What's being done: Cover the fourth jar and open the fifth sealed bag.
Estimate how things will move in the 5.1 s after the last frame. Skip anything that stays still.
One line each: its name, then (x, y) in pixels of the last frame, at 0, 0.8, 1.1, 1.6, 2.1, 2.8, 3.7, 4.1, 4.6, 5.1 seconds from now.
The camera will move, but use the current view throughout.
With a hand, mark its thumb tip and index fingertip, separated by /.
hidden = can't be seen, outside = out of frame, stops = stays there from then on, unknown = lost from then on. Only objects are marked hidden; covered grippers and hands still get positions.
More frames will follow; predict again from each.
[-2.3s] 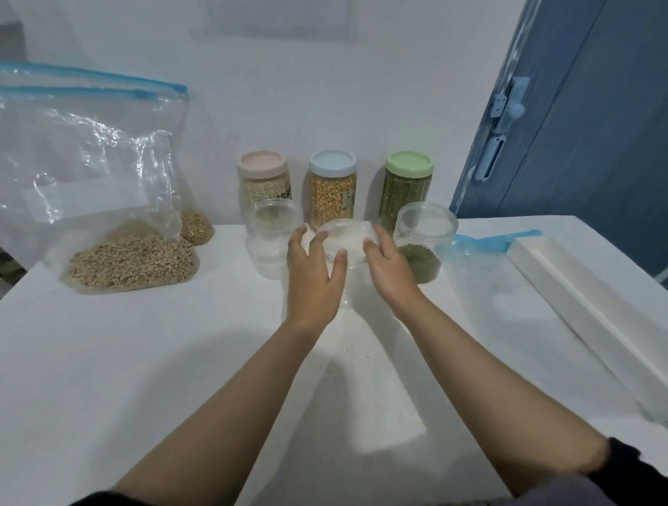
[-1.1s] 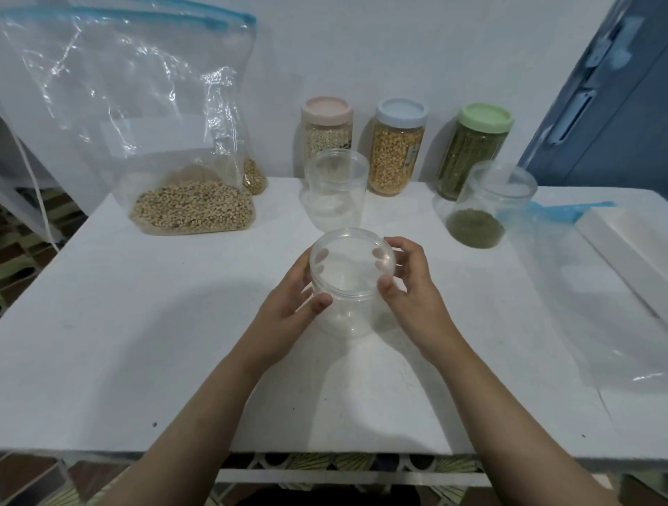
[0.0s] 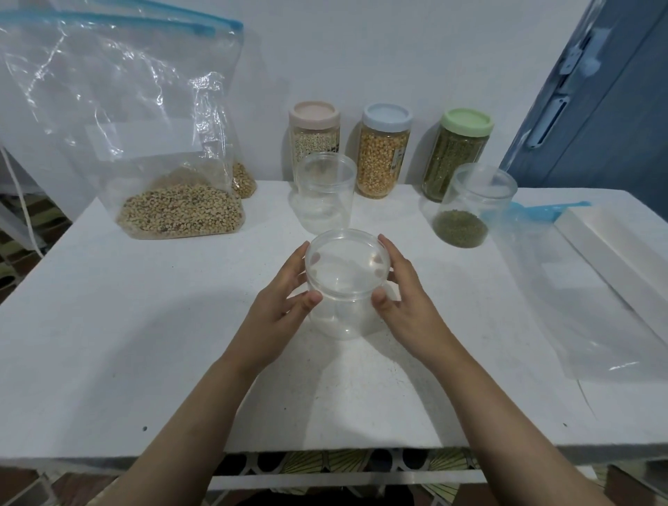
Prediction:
clear plastic jar: (348, 290) (380, 284) (403, 279) stops
clear round jar lid: (348, 263) (459, 247) (472, 283) (466, 288) stops
zip bag of pale beans with blue seal: (144, 134) (144, 134) (144, 134) (144, 134) (144, 134) (145, 136) (239, 191) (333, 248) (344, 259) (326, 272)
left hand: (323, 287)/(313, 240) (365, 284)/(349, 238) (395, 279)/(373, 236) (400, 274)/(376, 238) (229, 152)/(206, 109) (88, 112)/(19, 67) (123, 131)/(45, 65) (228, 214)/(158, 150) (304, 152)/(274, 115) (436, 81)/(441, 45)
right hand: (374, 283)/(379, 235) (465, 260)/(467, 221) (461, 290)/(482, 263) (492, 273)/(494, 250) (336, 130)/(328, 119) (169, 98)/(199, 67) (314, 134)/(345, 40) (423, 214)/(473, 125) (445, 118)/(466, 56) (455, 117)/(489, 20)

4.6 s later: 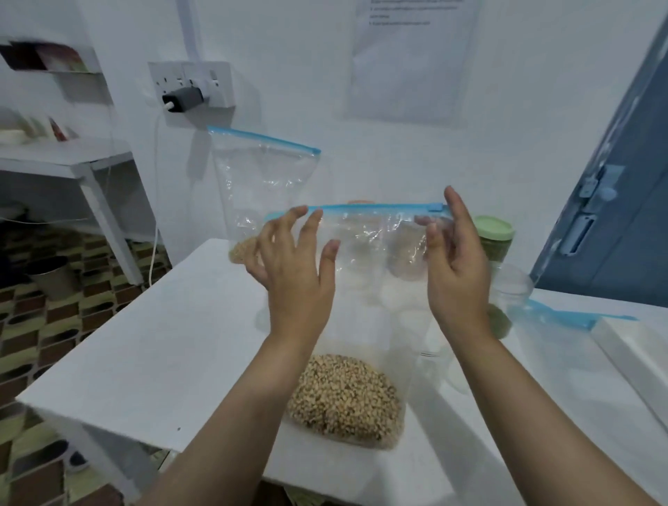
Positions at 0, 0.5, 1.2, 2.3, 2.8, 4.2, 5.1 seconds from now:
zip bag of pale beans with blue seal: (355, 318) (335, 320) (354, 319) (345, 321) (339, 319) (296, 277) (296, 269)
left hand: (332, 238)/(319, 214) (412, 207)/(419, 187) (364, 204)/(369, 204) (282, 198)/(273, 182) (265, 218)/(257, 193) (245, 232)/(243, 204) (226, 227)/(234, 216)
right hand: (431, 227)/(448, 190) (428, 228)/(445, 178) (455, 229)/(447, 208) (484, 250)/(476, 227) (463, 243)/(456, 221) (320, 206)/(301, 168) (351, 190)/(335, 136)

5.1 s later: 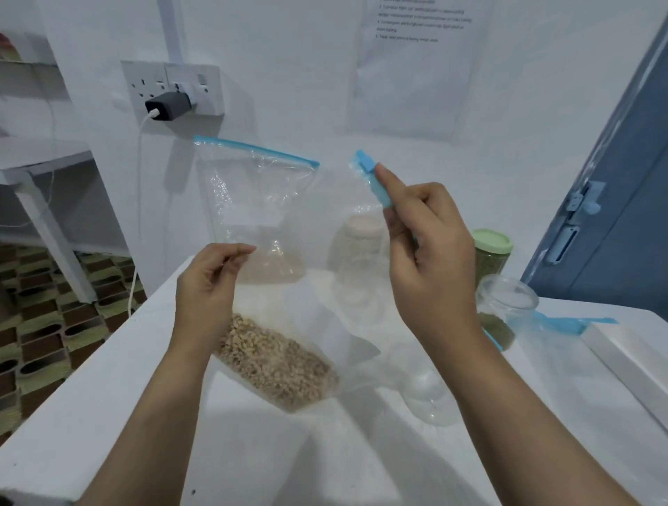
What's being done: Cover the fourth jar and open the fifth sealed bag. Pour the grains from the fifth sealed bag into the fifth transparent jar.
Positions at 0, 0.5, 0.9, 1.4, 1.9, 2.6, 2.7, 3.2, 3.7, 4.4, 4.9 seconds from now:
zip bag of pale beans with blue seal: (329, 303) (323, 318) (335, 319) (344, 327) (348, 323) (359, 250) (360, 246) (360, 237) (371, 237) (397, 237) (393, 242)
left hand: (240, 256)/(256, 246) (224, 305)/(199, 293) (230, 298)/(204, 283) (223, 308)/(223, 298) (243, 287)/(229, 273) (266, 193)/(248, 176) (266, 188)/(249, 170) (270, 160)/(257, 142) (287, 140)/(274, 121) (317, 127)/(301, 103) (321, 129)/(299, 96)
right hand: (403, 222)/(390, 164) (398, 244)/(383, 187) (423, 245)/(414, 190) (436, 261)/(420, 210) (423, 248)/(437, 206) (454, 167)/(476, 126) (453, 164)/(476, 124) (463, 184)/(486, 152) (482, 215)/(509, 180) (513, 217)/(540, 183) (510, 229)/(540, 194)

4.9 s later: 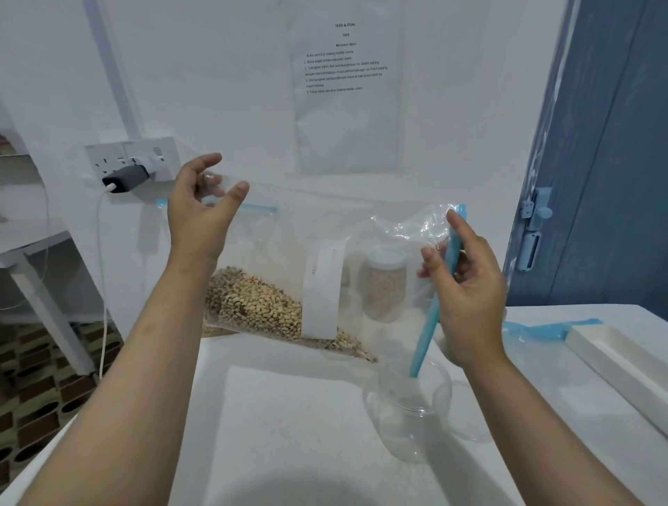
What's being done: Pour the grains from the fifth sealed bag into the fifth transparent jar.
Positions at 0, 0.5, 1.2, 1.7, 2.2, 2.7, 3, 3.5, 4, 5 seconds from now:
left hand: (244, 183)/(220, 158) (247, 179)/(221, 149) (252, 165)/(226, 131) (260, 157)/(234, 123) (266, 155)/(241, 118) (268, 154)/(239, 114) (270, 153)/(241, 113) (271, 154)/(249, 124) (273, 152)/(254, 124) (280, 149)/(258, 121)
right hand: (431, 250)/(452, 213) (430, 262)/(453, 221) (434, 259)/(460, 216) (440, 259)/(468, 219) (444, 264)/(471, 227) (443, 268)/(473, 228) (444, 268)/(472, 228) (444, 270)/(472, 230) (450, 272)/(478, 231) (454, 274)/(481, 234)

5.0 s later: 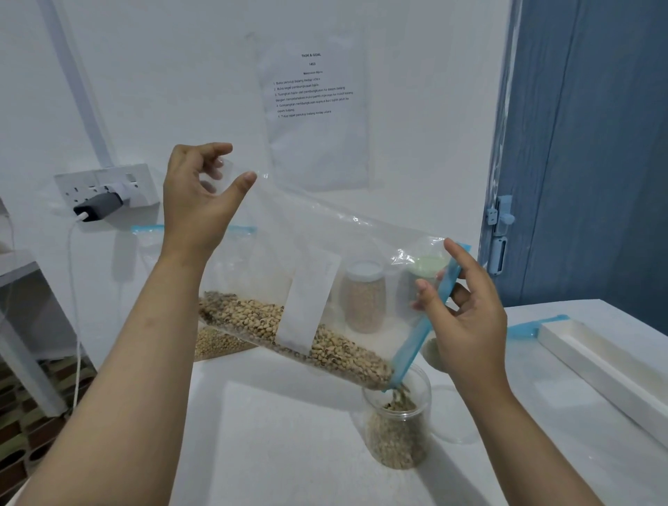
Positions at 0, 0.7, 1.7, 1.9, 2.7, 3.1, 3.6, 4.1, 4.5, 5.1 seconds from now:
zip bag of pale beans with blue seal: (313, 287) (320, 287) (318, 282) (320, 282) (325, 282) (328, 282) (335, 286) (334, 284) stops
left hand: (252, 173)/(230, 148) (262, 170)/(240, 145) (267, 164)/(245, 141) (271, 163)/(249, 140) (276, 163)/(253, 139) (281, 162)/(260, 137) (292, 161)/(276, 143) stops
right hand: (423, 282)/(444, 243) (429, 289)/(449, 248) (433, 284)/(447, 247) (436, 286)/(451, 249) (441, 289)/(455, 251) (445, 290)/(461, 252) (451, 293)/(471, 254) (450, 296)/(469, 255) (445, 295)/(464, 253) (446, 292)/(464, 251)

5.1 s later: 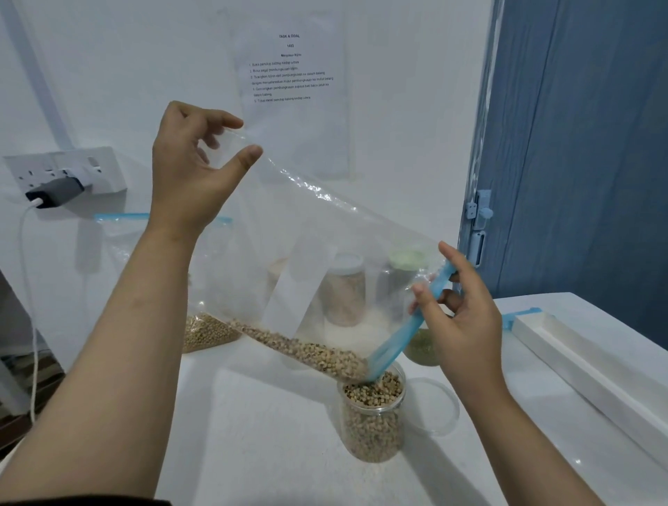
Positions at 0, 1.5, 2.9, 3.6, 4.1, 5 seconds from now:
zip bag of pale beans with blue seal: (304, 274) (305, 276) (302, 280) (308, 270) (305, 288) (313, 267)
left hand: (258, 148)/(241, 125) (268, 149)/(252, 128) (251, 178)/(220, 131) (252, 156)/(225, 110) (222, 211)/(197, 194) (235, 169)/(210, 150)
right hand: (422, 286)/(441, 245) (379, 247)/(369, 210) (379, 243)/(374, 216) (386, 232)/(383, 207) (377, 244)/(376, 221) (394, 236)/(394, 212)

